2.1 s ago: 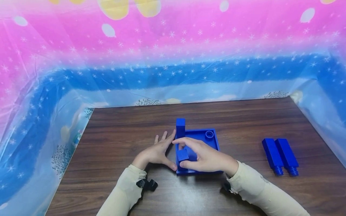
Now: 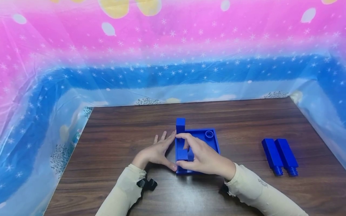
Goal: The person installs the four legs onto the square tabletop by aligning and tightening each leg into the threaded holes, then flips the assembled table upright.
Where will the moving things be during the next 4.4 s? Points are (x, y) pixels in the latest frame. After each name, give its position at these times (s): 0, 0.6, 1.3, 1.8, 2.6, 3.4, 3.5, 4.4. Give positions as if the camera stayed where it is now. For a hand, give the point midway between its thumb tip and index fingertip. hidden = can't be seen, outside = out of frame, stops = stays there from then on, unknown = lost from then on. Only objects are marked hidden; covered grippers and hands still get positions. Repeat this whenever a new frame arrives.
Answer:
blue square table leg: (272, 155) (272, 155) (272, 155) (272, 155) (272, 155) (270, 157) (270, 157) (261, 151)
right hand: (174, 147) (173, 150) (184, 147) (205, 137) (235, 130) (253, 143) (253, 143) (244, 138)

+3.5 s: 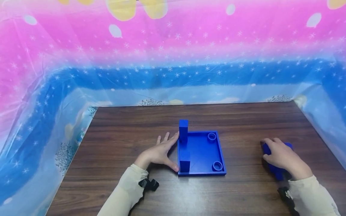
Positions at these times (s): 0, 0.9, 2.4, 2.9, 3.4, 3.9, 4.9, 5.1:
blue square table leg: (273, 161) (264, 154) (228, 152) (222, 156) stops
right hand: (256, 146) (247, 141) (217, 141) (211, 144) (207, 148) (207, 148) (215, 149) (215, 148)

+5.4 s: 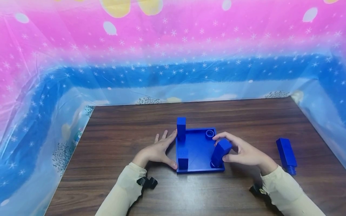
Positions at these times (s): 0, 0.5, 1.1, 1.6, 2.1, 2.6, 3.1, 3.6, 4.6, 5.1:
right hand: (212, 146) (210, 149) (209, 153) (209, 156) (214, 150) (217, 146) (214, 147) (212, 147) (216, 147) (218, 144)

